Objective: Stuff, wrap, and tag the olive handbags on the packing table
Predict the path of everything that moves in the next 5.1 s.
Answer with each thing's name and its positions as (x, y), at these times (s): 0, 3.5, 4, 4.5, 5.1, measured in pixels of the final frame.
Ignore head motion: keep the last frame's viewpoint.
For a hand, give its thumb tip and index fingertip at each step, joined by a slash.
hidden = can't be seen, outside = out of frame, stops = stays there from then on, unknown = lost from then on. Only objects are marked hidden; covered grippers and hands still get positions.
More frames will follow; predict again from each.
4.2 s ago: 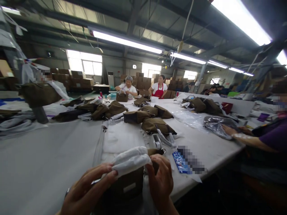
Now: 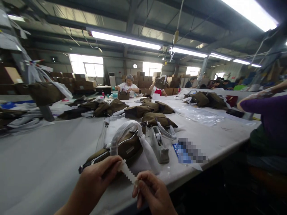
olive handbag with white-wrapped handles: (119, 153) hidden hidden (113, 155) (113, 155)
translucent white tie strap: (129, 173) hidden (157, 135) (142, 154) (125, 173)

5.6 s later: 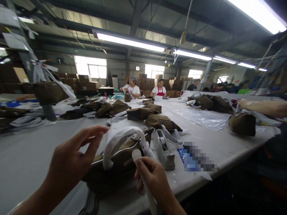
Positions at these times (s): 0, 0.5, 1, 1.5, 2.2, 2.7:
olive handbag with white-wrapped handles: (117, 167) (111, 175) (111, 178) (114, 174) stops
translucent white tie strap: (144, 179) (139, 154) (128, 125) (129, 123) (128, 121) (123, 124)
left hand: (106, 138)/(105, 132) (129, 126)/(127, 132) (130, 118)/(130, 119) (127, 121)/(128, 117) (131, 116)/(129, 111) (120, 106)/(118, 101)
right hand: (137, 160)/(135, 170) (128, 141)/(126, 148) (137, 129)/(130, 129) (129, 126)/(128, 138) (128, 123)/(132, 115) (135, 137)/(129, 135)

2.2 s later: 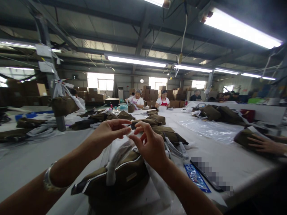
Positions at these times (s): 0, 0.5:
left hand: (133, 128)/(132, 124) (124, 120)/(123, 115)
right hand: (131, 135)/(135, 127) (137, 148)/(132, 146)

